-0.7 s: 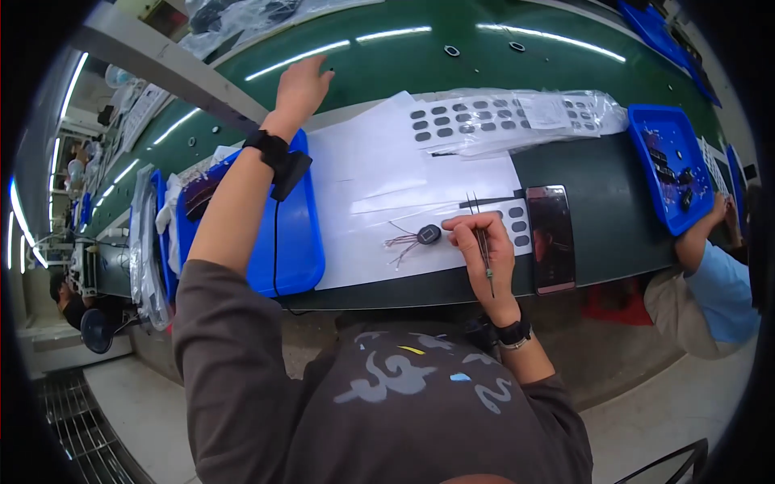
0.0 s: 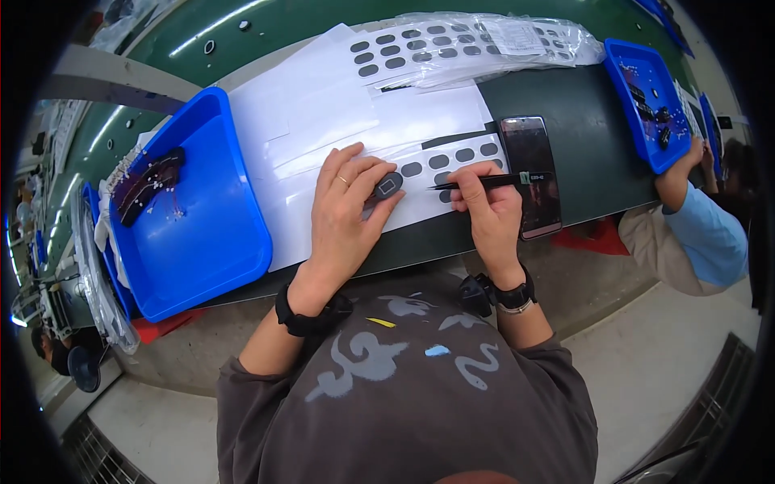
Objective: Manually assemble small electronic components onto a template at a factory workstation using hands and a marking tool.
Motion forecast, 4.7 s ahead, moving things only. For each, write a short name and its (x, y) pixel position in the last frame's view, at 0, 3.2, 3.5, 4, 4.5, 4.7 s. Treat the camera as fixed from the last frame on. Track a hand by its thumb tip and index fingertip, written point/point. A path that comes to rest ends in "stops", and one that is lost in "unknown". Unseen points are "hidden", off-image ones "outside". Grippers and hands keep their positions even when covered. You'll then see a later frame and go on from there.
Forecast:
black tweezers: (487, 181) (467, 164) stops
oval mesh sticker with white rim: (443, 179) (400, 186) stops
left hand: (392, 195)/(389, 165) (406, 203)/(390, 181) stops
right hand: (459, 176)/(456, 179) (448, 148)/(447, 169) (447, 149)/(447, 170) (443, 150)/(445, 170) stops

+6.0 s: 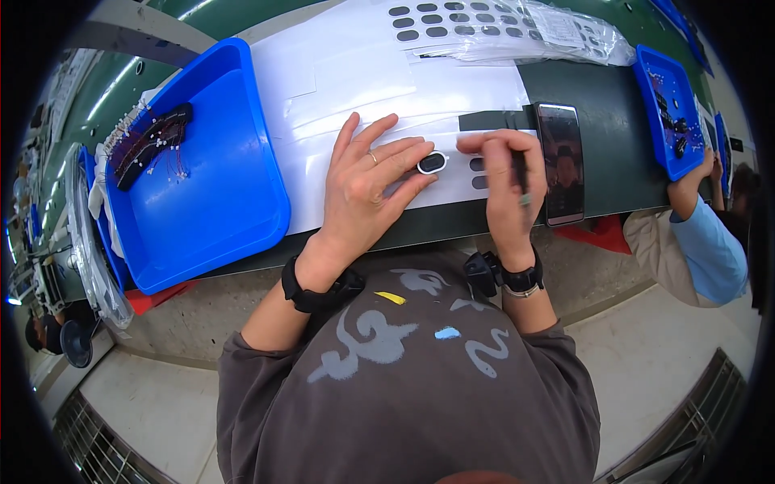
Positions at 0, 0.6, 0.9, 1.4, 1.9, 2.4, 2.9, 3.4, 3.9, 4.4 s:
black tweezers: (521, 175) (478, 174) (473, 174) (520, 172) (539, 183) (539, 189) (538, 192) (538, 192) (534, 167) (532, 162)
small oval speaker with wires: (431, 162) (381, 80) (350, 37) outside stops
small oval speaker with wires: hidden hidden (424, 163) (424, 159) (442, 161) (449, 165) (454, 169) stops
oval mesh sticker with white rim: hidden hidden hidden (483, 179) (483, 179) (483, 179) (483, 179) (483, 179) (463, 173) (461, 173)
left hand: (423, 179)/(430, 147) (408, 183)/(437, 144) (347, 136)/(363, 106) (416, 91)/(404, 58) (440, 172)/(445, 147) unknown
right hand: (481, 149)/(480, 149) (440, 173)/(456, 158) (435, 176)/(451, 165) (482, 167)/(491, 148) (510, 173)/(507, 172) (508, 171)/(514, 177) (506, 177)/(511, 181) (508, 179)/(512, 182) (522, 150)/(508, 163) (517, 148)/(502, 160)

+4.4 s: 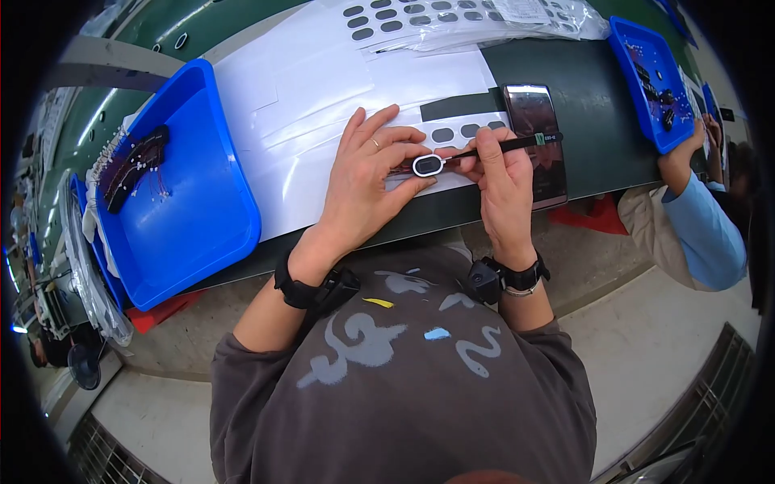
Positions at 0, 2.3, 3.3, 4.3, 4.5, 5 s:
black tweezers: (503, 146) (509, 154) (506, 154) (504, 156) (505, 161) (522, 195)
right hand: (484, 133)/(472, 148) (491, 139)/(479, 153) (484, 137)/(475, 154) (481, 139)/(472, 154) (482, 145)/(472, 155) (470, 172)/(480, 161)

